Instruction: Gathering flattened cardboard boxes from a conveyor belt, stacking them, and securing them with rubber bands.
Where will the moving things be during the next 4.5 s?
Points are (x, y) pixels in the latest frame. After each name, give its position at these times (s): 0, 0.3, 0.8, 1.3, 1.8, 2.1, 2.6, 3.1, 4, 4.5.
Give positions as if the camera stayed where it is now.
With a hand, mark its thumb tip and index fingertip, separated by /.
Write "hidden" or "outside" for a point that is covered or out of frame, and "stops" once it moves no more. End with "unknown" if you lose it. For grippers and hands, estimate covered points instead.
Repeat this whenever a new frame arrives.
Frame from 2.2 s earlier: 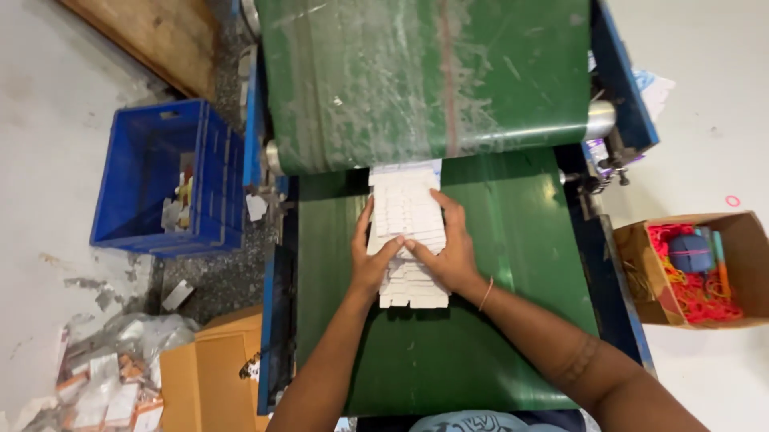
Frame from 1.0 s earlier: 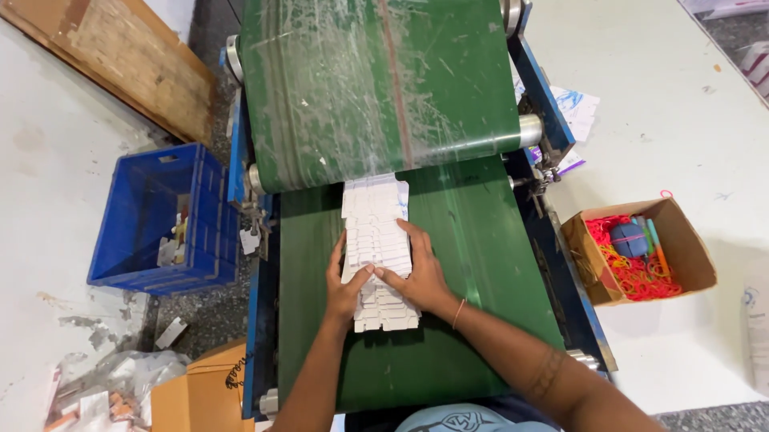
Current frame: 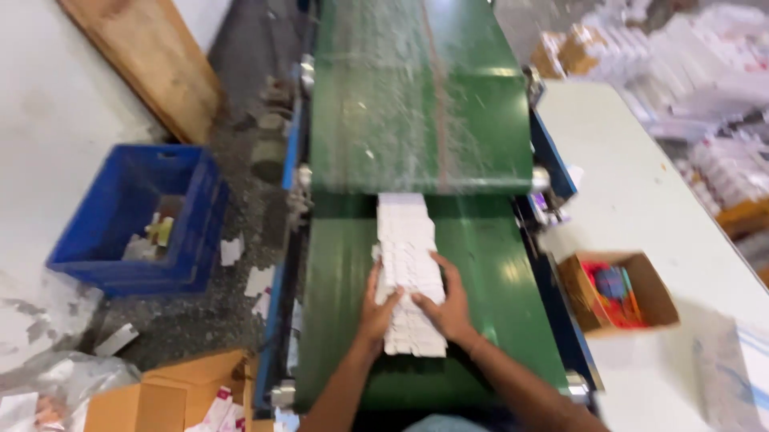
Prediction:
stack of flattened white cartons: (408, 286) (400, 288) (396, 282) (401, 314) (401, 319) (409, 325) (405, 325) (398, 319) (500, 231) (494, 240)
left hand: (401, 290)/(383, 262) (393, 293)/(378, 263) (381, 294)/(364, 266) (381, 332)/(359, 301) (390, 333)/(365, 304) (402, 342)/(380, 306) (397, 349)/(376, 312) (388, 332)/(360, 300) (489, 314)/(490, 239) (476, 294)/(462, 232)
right hand: (414, 297)/(434, 256) (405, 298)/(424, 256) (403, 300)/(426, 254) (413, 340)/(432, 287) (409, 347)/(425, 299) (417, 348)/(435, 299) (414, 355)/(432, 306) (426, 303)/(440, 248) (507, 293)/(527, 222) (506, 297)/(513, 237)

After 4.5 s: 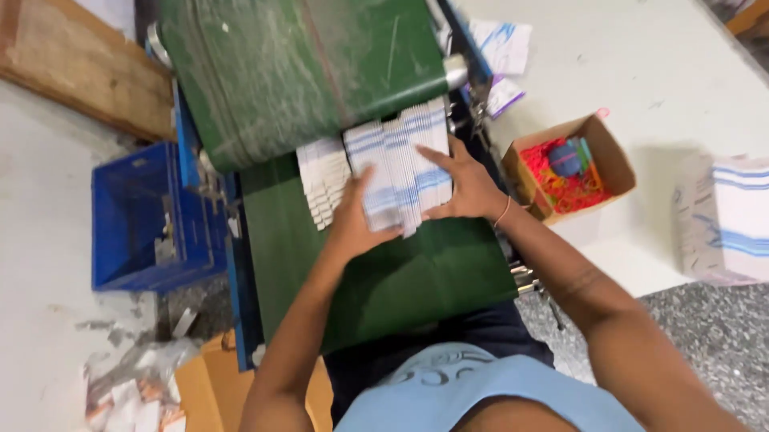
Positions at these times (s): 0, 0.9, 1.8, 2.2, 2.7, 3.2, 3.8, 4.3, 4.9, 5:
stack of flattened white cartons: (400, 168) (397, 168) (398, 185) (407, 182) (414, 195) (402, 161) (395, 169) (398, 152) (405, 156) (405, 153)
small batch of flattened white cartons: (322, 180) (322, 180) (320, 212) (279, 225) hidden hidden hidden hidden hidden hidden
left hand: (400, 230)/(368, 167) (428, 238)/(376, 174) (318, 236)/(320, 233) (296, 284)/(257, 269) (427, 260)/(386, 190) (419, 234)/(374, 156) (420, 227)/(367, 151) (410, 217)/(374, 150) (421, 224)/(383, 162) (421, 221)/(387, 166)
right hand: (423, 230)/(417, 159) (388, 192)/(426, 120) (399, 199)/(431, 133) (401, 206)/(435, 137) (430, 272)/(425, 187) (410, 224)/(406, 158) (387, 195)/(420, 114) (402, 225)/(419, 130) (389, 180)/(427, 111) (398, 179)/(435, 108)

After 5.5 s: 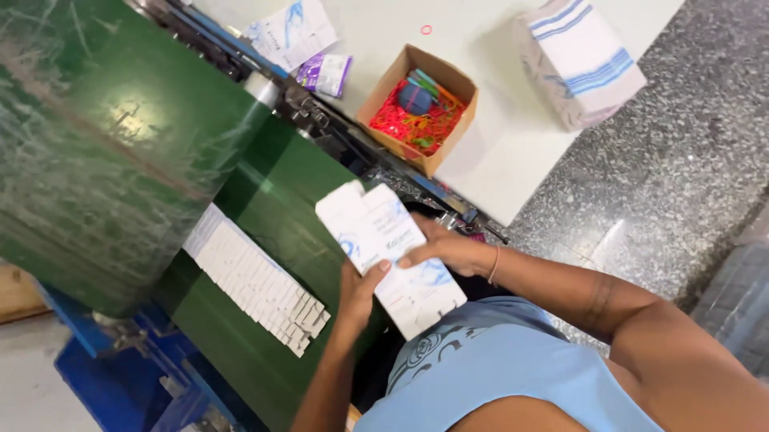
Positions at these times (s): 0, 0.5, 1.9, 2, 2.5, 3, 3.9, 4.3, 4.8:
stack of flattened white cartons: (390, 258) (516, 195) (433, 251) (429, 252) (412, 261) (392, 265) (525, 142) (554, 114) (549, 65)
red rubber band: hidden hidden hidden hidden hidden (360, 217) (494, 153) hidden hidden
left hand: (380, 262)/(382, 245) (427, 115)/(422, 111) (388, 232)/(398, 227) (394, 221)/(406, 216) (337, 237)/(344, 227) (351, 245)/(354, 232) (426, 295)/(424, 291) (461, 286)/(460, 276) (425, 302)/(421, 295)
right hand: (403, 269)/(388, 225) (528, 217)/(496, 201) (471, 240)/(425, 237) (474, 240)/(427, 235) (451, 244)/(412, 238) (413, 256)/(387, 211) (508, 174)/(539, 121) (529, 152)/(578, 99) (539, 120)/(570, 53)

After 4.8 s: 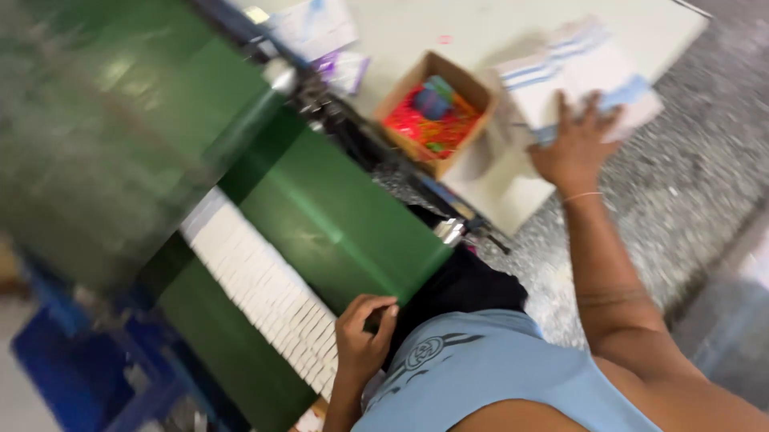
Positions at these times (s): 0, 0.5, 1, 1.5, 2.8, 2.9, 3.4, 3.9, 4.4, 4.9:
stack of flattened white cartons: (541, 98) (429, 210) (429, 210) (429, 210) (429, 210) (429, 210) (429, 210) (429, 210) (429, 210) hidden
stack of flattened white cartons: (264, 294) (264, 294) (178, 334) (177, 298) (171, 318) (172, 318) (170, 328) (172, 331) (169, 338) (170, 341)
left hand: (393, 307)/(391, 301) (261, 382)/(254, 378) (209, 311)/(178, 300) (196, 273)/(165, 259) (202, 295)/(167, 282) (203, 298)/(171, 280) (211, 305)/(176, 289) (220, 311)/(182, 293) (225, 318)/(184, 300) (236, 321)/(192, 304)
right hand: (525, 149)/(560, 92) (461, 182)/(462, 161) (220, 323)/(177, 263) (216, 284)/(168, 235) (224, 299)/(177, 249) (228, 300)/(181, 249) (231, 307)/(185, 259) (238, 310)/(192, 261) (240, 315)/(196, 265) (248, 314)/(202, 269)

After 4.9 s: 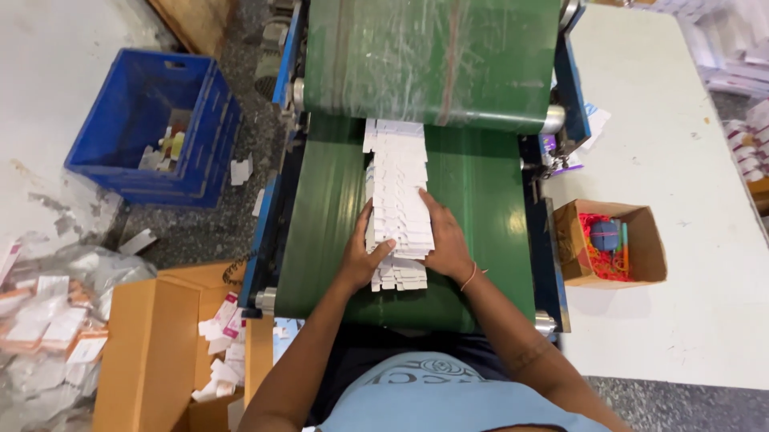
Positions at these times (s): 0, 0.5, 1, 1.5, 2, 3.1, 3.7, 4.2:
stack of flattened white cartons: (399, 214) (399, 205) (414, 256) (473, 196) (506, 187) (507, 190) (503, 193) (490, 196)
left hand: (393, 243)/(372, 201) (387, 227)/(369, 190) (362, 314)/(365, 263) (449, 276)/(448, 210) (484, 255)/(482, 181) (490, 253)/(499, 179) (487, 250)/(490, 179) (492, 260)/(473, 194)
right hand: (403, 248)/(424, 191) (426, 205)/(448, 148) (416, 304)/(441, 258) (486, 257)/(517, 189) (504, 245)/(541, 182) (495, 250)/(515, 194) (493, 231)/(515, 185) (470, 194)/(527, 165)

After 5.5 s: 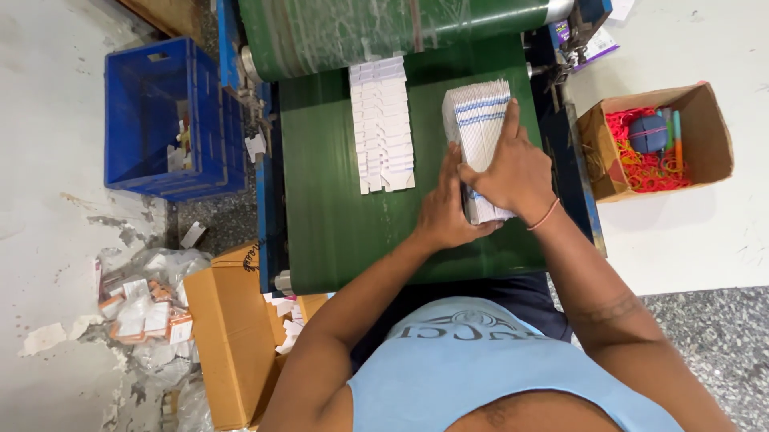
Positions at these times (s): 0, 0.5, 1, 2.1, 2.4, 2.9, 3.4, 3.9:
stack of flattened white cartons: (481, 150) (482, 163) (481, 175) (470, 112) (477, 118) (476, 126) (461, 140) (474, 124)
small batch of flattened white cartons: (382, 127) (382, 127) (382, 127) (395, 149) (397, 132) (316, 165) (442, 183) hidden
left hand: (499, 225)/(452, 151) (501, 238)/(453, 164) (501, 249)/(455, 175) (407, 215)/(343, 173) (372, 146)/(360, 139) (295, 210)/(275, 187) (453, 239)/(448, 181) (470, 203)/(448, 106)
right hand: (462, 170)/(525, 99) (462, 183)/(525, 114) (465, 192)/(521, 126) (450, 127)/(509, 57) (457, 130)/(517, 60) (462, 142)/(520, 71) (455, 203)/(473, 134) (485, 192)/(492, 115)

